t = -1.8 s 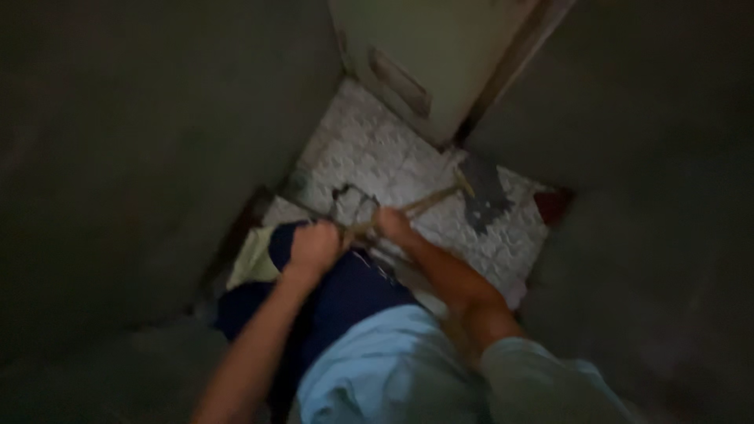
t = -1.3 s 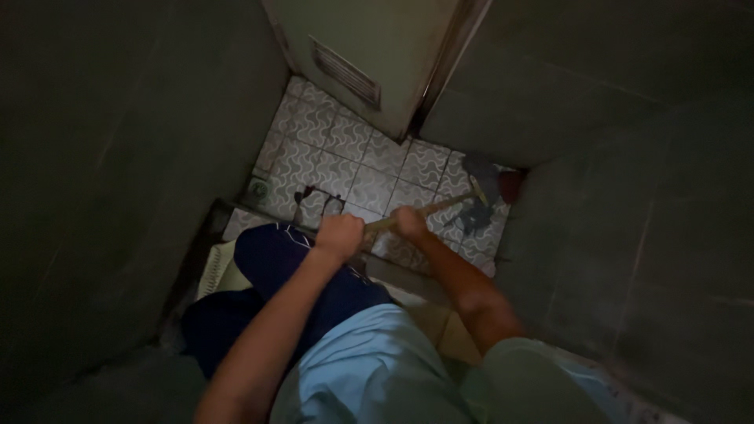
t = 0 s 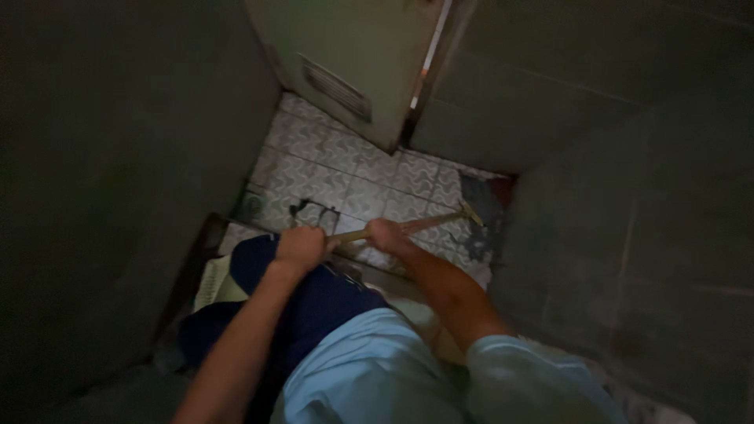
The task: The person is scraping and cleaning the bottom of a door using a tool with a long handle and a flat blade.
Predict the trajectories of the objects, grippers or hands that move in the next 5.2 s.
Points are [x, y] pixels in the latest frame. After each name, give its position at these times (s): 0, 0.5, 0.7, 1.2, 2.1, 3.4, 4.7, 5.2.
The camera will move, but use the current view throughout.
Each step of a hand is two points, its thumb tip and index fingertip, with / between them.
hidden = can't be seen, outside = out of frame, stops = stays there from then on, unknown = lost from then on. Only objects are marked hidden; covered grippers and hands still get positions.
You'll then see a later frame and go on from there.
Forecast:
wooden-handled mop with gray cloth head: [424, 223] [372, 201] [406, 212] [406, 233] [411, 220] [414, 213] [412, 211] [428, 224]
left hand: [336, 245]/[316, 244] [304, 240]/[281, 243] [335, 238]/[317, 234] [320, 249]/[303, 247] [325, 236]/[311, 236] [341, 230]/[334, 235] [339, 233]/[332, 235] [338, 246]/[328, 248]
right hand: [367, 239]/[368, 237] [330, 225]/[333, 225] [360, 224]/[363, 226] [348, 242]/[355, 242] [355, 235]/[358, 235] [364, 230]/[365, 230] [363, 229]/[364, 228] [370, 243]/[373, 240]

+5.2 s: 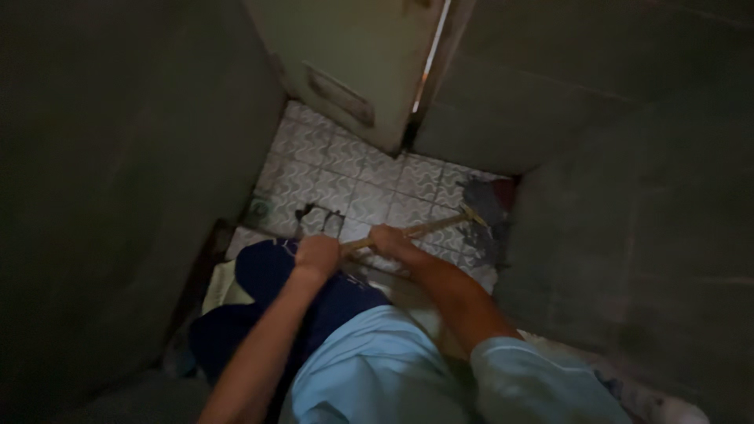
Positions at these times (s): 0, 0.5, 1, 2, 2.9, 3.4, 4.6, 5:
wooden-handled mop with gray cloth head: [429, 226] [380, 198] [442, 226] [341, 225] [267, 200] [230, 172] [258, 154] [263, 162]
left hand: [339, 252]/[329, 253] [314, 236]/[306, 241] [356, 237]/[351, 236] [267, 249]/[247, 247] [200, 274]/[194, 297] [230, 232]/[235, 246] [249, 223]/[249, 237] [263, 232]/[264, 240]
right hand: [371, 247]/[374, 244] [340, 228]/[342, 227] [384, 236]/[387, 236] [294, 245]/[305, 241] [254, 250]/[255, 248] [243, 216]/[236, 211] [252, 204]/[246, 199] [264, 212]/[257, 210]

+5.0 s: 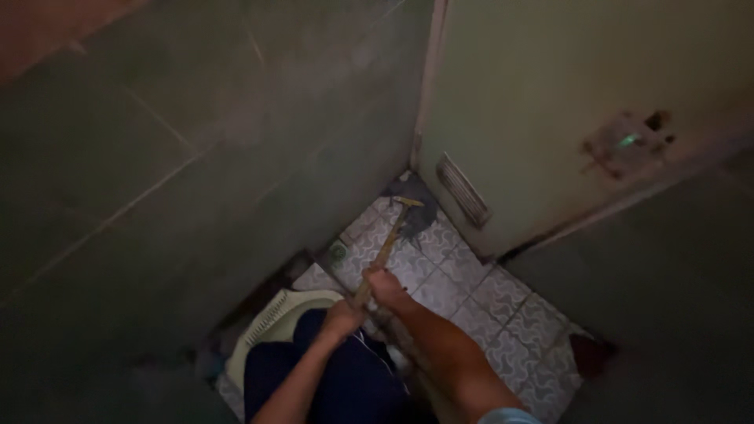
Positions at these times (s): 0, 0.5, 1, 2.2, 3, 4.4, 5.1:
wooden-handled mop with gray cloth head: [391, 239] [369, 268] [383, 243] [391, 238] [395, 254] [385, 266] [382, 279]
left hand: [361, 302]/[355, 307] [346, 333]/[339, 345] [366, 301]/[358, 311] [350, 302]/[343, 310] [367, 322]/[365, 323] [340, 331]/[343, 343] [355, 323]/[349, 344]
right hand: [369, 283]/[364, 277] [356, 311]/[348, 302] [371, 290]/[366, 271] [361, 282]/[361, 277] [377, 274]/[375, 281] [349, 289]/[352, 297] [371, 312]/[368, 289]

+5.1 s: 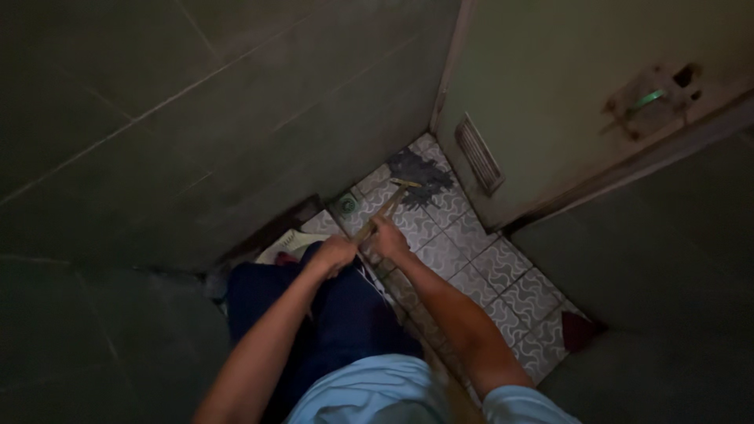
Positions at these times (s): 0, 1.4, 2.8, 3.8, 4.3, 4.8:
wooden-handled mop with gray cloth head: [386, 206] [396, 202] [397, 199] [398, 180] [398, 201] [408, 181]
left hand: [357, 240]/[349, 259] [392, 239]/[392, 242] [363, 234]/[361, 243] [354, 219]/[358, 236] [357, 234]/[357, 246] [365, 235]/[372, 232]
right hand: [372, 237]/[372, 217] [385, 234]/[385, 226] [366, 242]/[371, 232] [366, 218]/[367, 215] [371, 234]/[368, 222] [384, 217]/[382, 209]

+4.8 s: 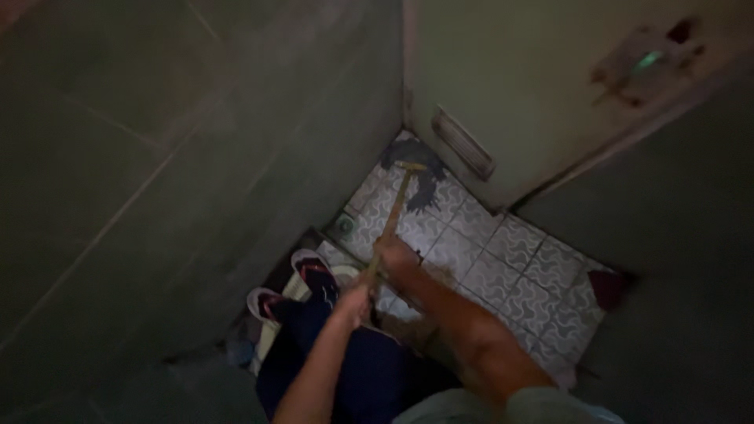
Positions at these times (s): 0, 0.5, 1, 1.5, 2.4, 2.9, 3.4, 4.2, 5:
wooden-handled mop with gray cloth head: [396, 210] [375, 241] [350, 258] [361, 236] [392, 235] [392, 201] [396, 243] [532, 313] [467, 282]
left hand: [368, 280]/[374, 274] [354, 301]/[356, 309] [320, 333]/[326, 323] [329, 307]/[335, 298] [352, 318]/[357, 317] [375, 277]/[377, 279] [339, 306]/[341, 311] [460, 331]/[455, 323] [391, 328]/[381, 325]
right hand: [381, 255]/[378, 246] [370, 281]/[368, 274] [345, 298]/[336, 288] [350, 274]/[342, 263] [374, 275]/[372, 271] [380, 248]/[379, 243] [367, 287]/[371, 279] [484, 323]/[483, 317] [412, 303]/[416, 302]

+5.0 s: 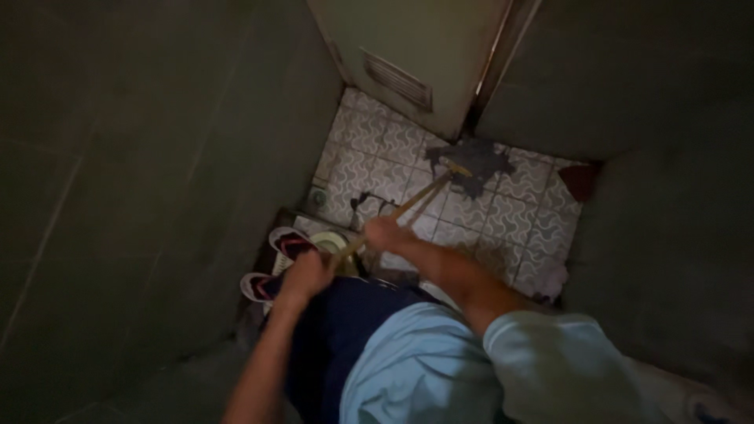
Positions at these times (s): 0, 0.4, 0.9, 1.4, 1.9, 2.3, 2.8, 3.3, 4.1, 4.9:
wooden-handled mop with gray cloth head: [409, 204] [465, 209] [440, 207] [426, 203] [487, 237] [432, 215] [437, 215] [481, 237] [384, 211] [433, 215]
left hand: [340, 260]/[334, 262] [402, 243]/[394, 246] [365, 255]/[355, 260] [362, 243]/[342, 241] [399, 248]/[391, 248] [341, 242]/[325, 244] [358, 231]/[338, 235] [383, 249]/[377, 252] [311, 259]/[301, 264] [358, 259]/[353, 263]
right hand: [371, 241]/[375, 241] [425, 231]/[426, 226] [396, 243]/[400, 237] [377, 232]/[387, 227] [430, 248]/[436, 244] [374, 237]/[381, 230] [382, 233]/[385, 225] [421, 250]/[426, 248] [347, 247]/[352, 237] [390, 252]/[397, 246]

